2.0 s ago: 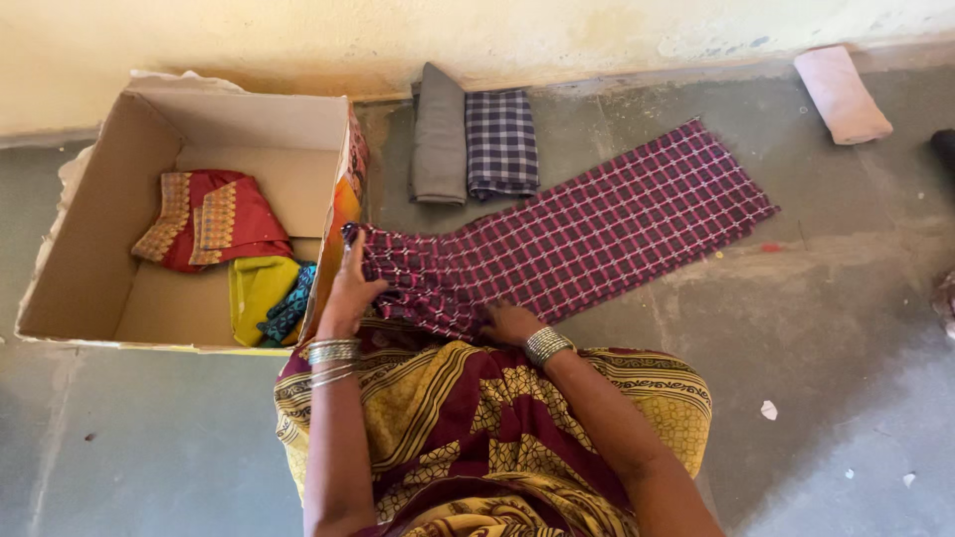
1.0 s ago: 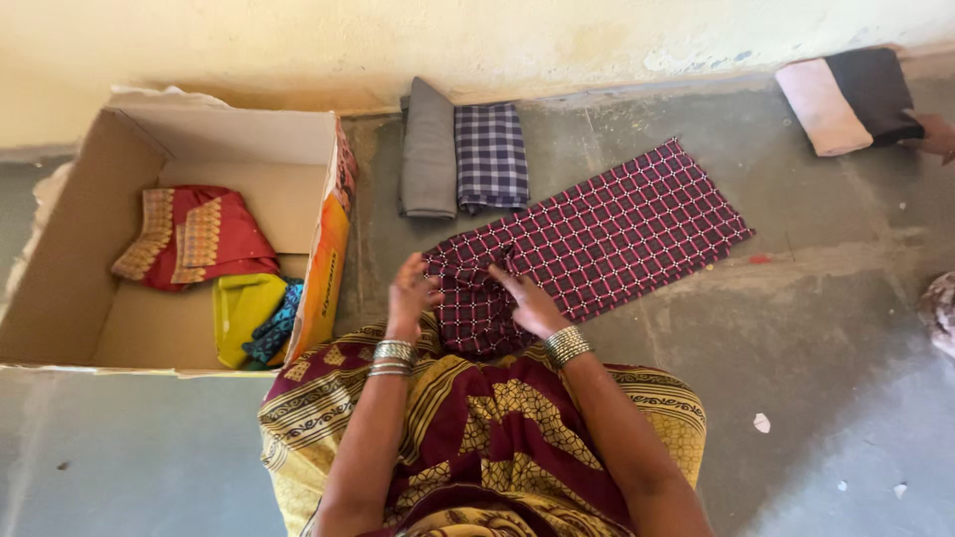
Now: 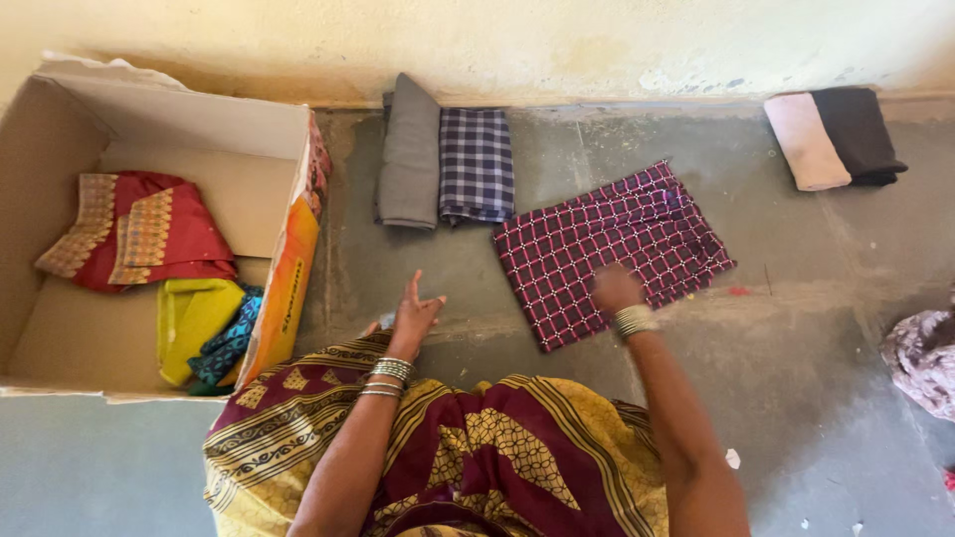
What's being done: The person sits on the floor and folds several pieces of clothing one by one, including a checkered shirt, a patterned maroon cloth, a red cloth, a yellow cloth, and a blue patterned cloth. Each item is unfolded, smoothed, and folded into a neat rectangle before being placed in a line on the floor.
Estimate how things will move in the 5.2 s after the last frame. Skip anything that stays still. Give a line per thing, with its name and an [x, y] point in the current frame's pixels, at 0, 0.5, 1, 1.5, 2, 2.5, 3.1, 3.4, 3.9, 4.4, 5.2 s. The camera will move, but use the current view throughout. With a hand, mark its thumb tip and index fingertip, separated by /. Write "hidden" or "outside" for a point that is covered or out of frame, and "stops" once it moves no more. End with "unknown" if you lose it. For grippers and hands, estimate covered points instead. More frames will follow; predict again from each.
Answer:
maroon checkered cloth: [612, 254] [619, 252] [549, 283] [574, 280] [581, 276] [574, 276] [544, 288] [537, 288] [537, 299] [517, 230] [478, 287]
left hand: [443, 300]/[418, 271] [450, 302]/[430, 277] [422, 280]/[396, 265] [428, 289]/[403, 268] [446, 297]/[423, 273] [448, 298]/[427, 274] [450, 302]/[431, 279] [475, 291]/[459, 275] [496, 294]/[488, 292] [451, 243]/[438, 238] [437, 297]/[410, 273]
right hand: [600, 287]/[600, 280] [526, 292]/[517, 268] [490, 344]/[458, 304] [626, 265]/[613, 224] [608, 257]/[610, 260] [607, 264]/[621, 238] [598, 312]/[611, 316] [579, 280]/[592, 298] [569, 293]/[581, 290] [554, 265]/[580, 223] [521, 288]/[533, 268]

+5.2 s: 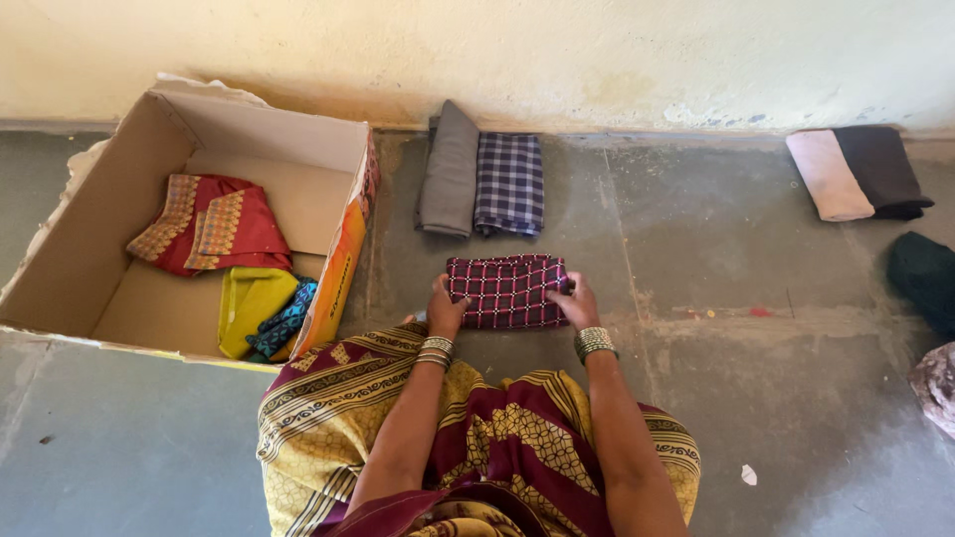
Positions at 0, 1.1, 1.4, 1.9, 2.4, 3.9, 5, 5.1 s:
maroon checkered cloth: [507, 291] [616, 276] [623, 248] [561, 182] stops
left hand: [468, 299]/[445, 276] [472, 353]/[474, 303] [472, 354]/[482, 297] [463, 352]/[480, 297] [465, 324]/[477, 294] [377, 383]/[359, 373] [375, 354]/[358, 352] [372, 354]/[356, 351]
right hand: [547, 294]/[559, 277] [596, 307]/[619, 288] [576, 273]/[606, 245] [533, 224]/[549, 193] [493, 317]/[508, 285] [462, 388]/[448, 383] [468, 376]/[452, 382] [488, 376]/[470, 379]

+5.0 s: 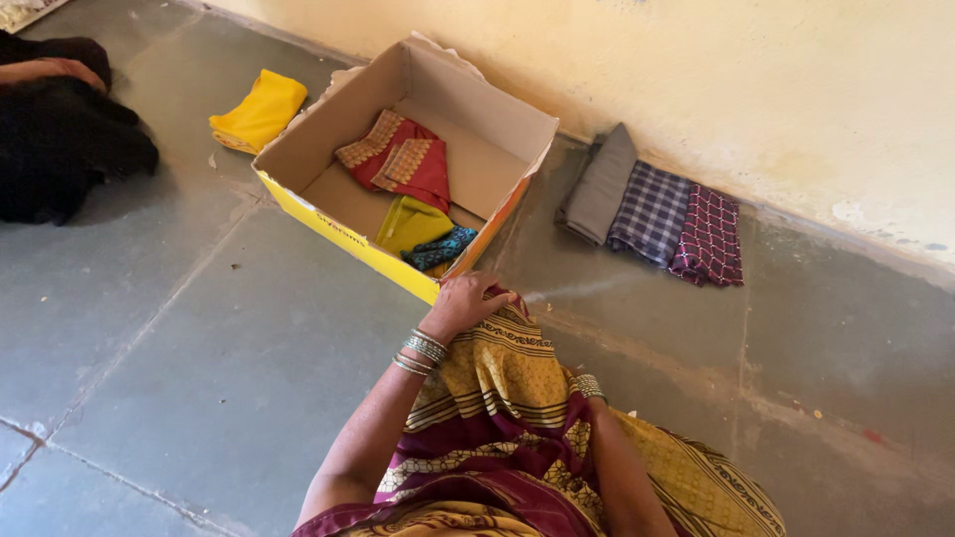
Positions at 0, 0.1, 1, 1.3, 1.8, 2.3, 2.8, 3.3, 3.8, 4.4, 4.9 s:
red blouse with gold border: [397, 158] [397, 158] [397, 158] [397, 158] [397, 158] [390, 152] [455, 144] [633, 297] [641, 333] [634, 322] [635, 334]
left hand: [513, 299]/[495, 294] [510, 298]/[493, 294] [507, 298]/[487, 293] [501, 295]/[483, 291] [467, 209]/[465, 194] [430, 206]/[418, 195] [435, 149]/[443, 135] [644, 295]/[661, 277] [608, 280]/[591, 252] [619, 342]/[626, 309] [632, 333]/[631, 316]
right hand: [579, 350]/[557, 354] [596, 357]/[573, 358] [582, 343]/[570, 338] [548, 368]/[548, 367] [563, 350]/[578, 322] [557, 355]/[581, 321] [559, 356]/[580, 321] [627, 316]/[668, 293] [712, 313]/[743, 311] [656, 337]/[673, 331] [634, 327]/[639, 316]

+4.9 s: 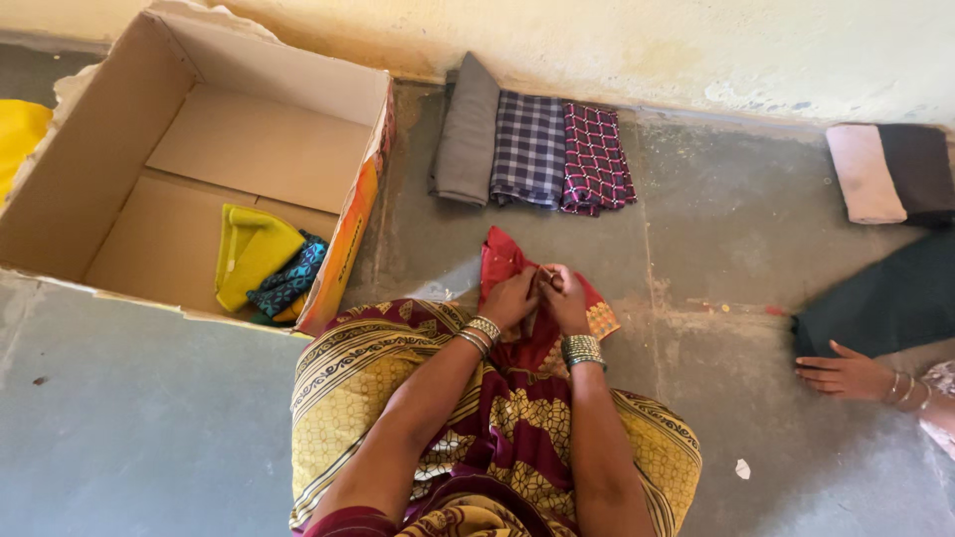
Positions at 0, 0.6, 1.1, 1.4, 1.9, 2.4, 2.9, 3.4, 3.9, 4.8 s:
red blouse with gold border: [540, 298] [545, 318] [546, 320] [525, 316] [575, 360] [624, 458] [659, 474] [664, 463] [624, 512] [579, 470]
left hand: [539, 293]/[535, 275] [507, 293]/[504, 266] [496, 290]/[491, 265] [500, 296]/[498, 266] [544, 352]/[542, 302] [540, 424]/[527, 397] [555, 448]/[535, 425] [574, 449]/[570, 435] outside/[613, 534] [557, 534]/[565, 520]
right hand: [541, 282]/[544, 269] [520, 292]/[523, 280] [500, 317]/[508, 280] [531, 300]/[533, 284] [667, 352]/[664, 339] [744, 413]/[742, 406] [772, 413]/[771, 419] [784, 411]/[787, 411] [757, 532]/[741, 512] [579, 396]/[584, 386]

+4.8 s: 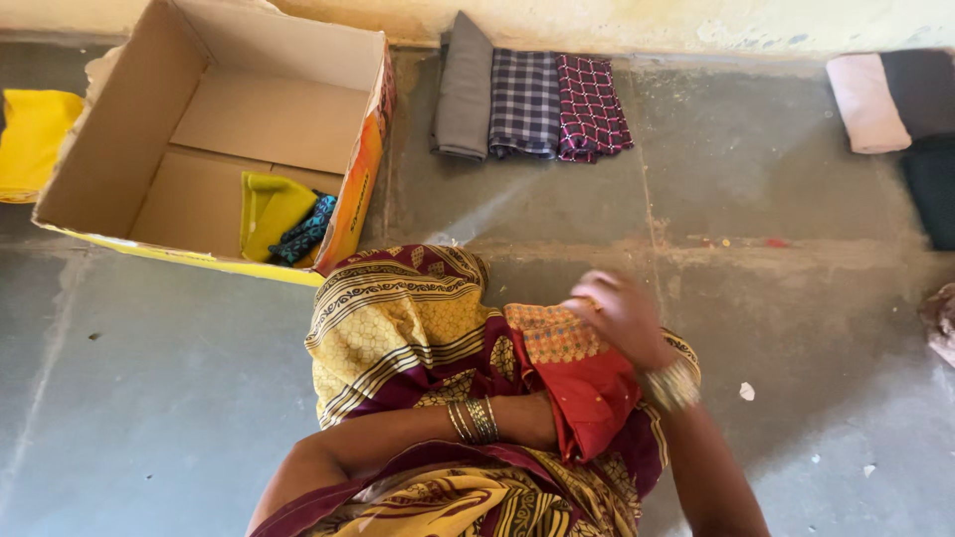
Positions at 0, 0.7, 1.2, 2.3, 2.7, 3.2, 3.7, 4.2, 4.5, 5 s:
red blouse with gold border: [579, 376] [583, 345] [611, 338] [628, 361] [629, 357] [656, 354] [653, 367] [656, 374] [664, 370] [673, 354]
left hand: [564, 447]/[571, 437] [559, 381]/[580, 390] [541, 390]/[544, 390] [563, 306]/[585, 302] [582, 323]/[579, 296] [609, 376]/[632, 320] [613, 389]/[645, 358] [577, 406]/[624, 407] [610, 376]/[629, 368] [633, 303]/[638, 301]
right hand: [576, 309]/[581, 301] [598, 392]/[592, 381] [663, 341]/[649, 335] [590, 351]/[599, 337] [636, 373]/[645, 349] [611, 383]/[615, 349] [693, 391]/[695, 363] [695, 411]/[670, 381] [703, 410]/[676, 384] [685, 407]/[707, 371]

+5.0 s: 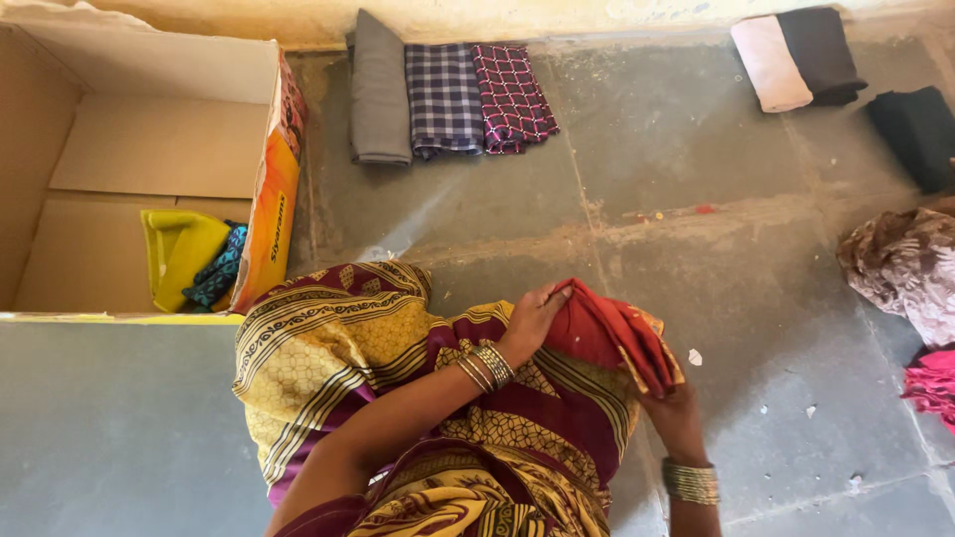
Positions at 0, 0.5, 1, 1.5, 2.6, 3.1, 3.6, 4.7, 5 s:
red blouse with gold border: [615, 336] [600, 350] [595, 352] [598, 355] [360, 265] [415, 218] [404, 182] [292, 93] [308, 79]
folded gray cloth: [379, 91] [379, 91] [379, 91] [379, 91] [379, 91] [379, 91] [379, 91] [379, 91] [388, 65]
left hand: [570, 291]/[576, 287] [563, 329]/[563, 317] [567, 330]/[574, 309] [591, 388]/[607, 333] [338, 248]/[337, 201] [407, 199]/[395, 158] [414, 212]/[428, 175] [321, 117]/[316, 88] [330, 118]/[323, 89]
right hand: [632, 384]/[649, 346] [652, 355]/[639, 356] [636, 349]/[661, 338] [646, 341]/[646, 336] [389, 311]/[373, 255] [420, 225]/[415, 175] [431, 194]/[423, 169] [356, 150]/[351, 133] [365, 109]/[356, 92]

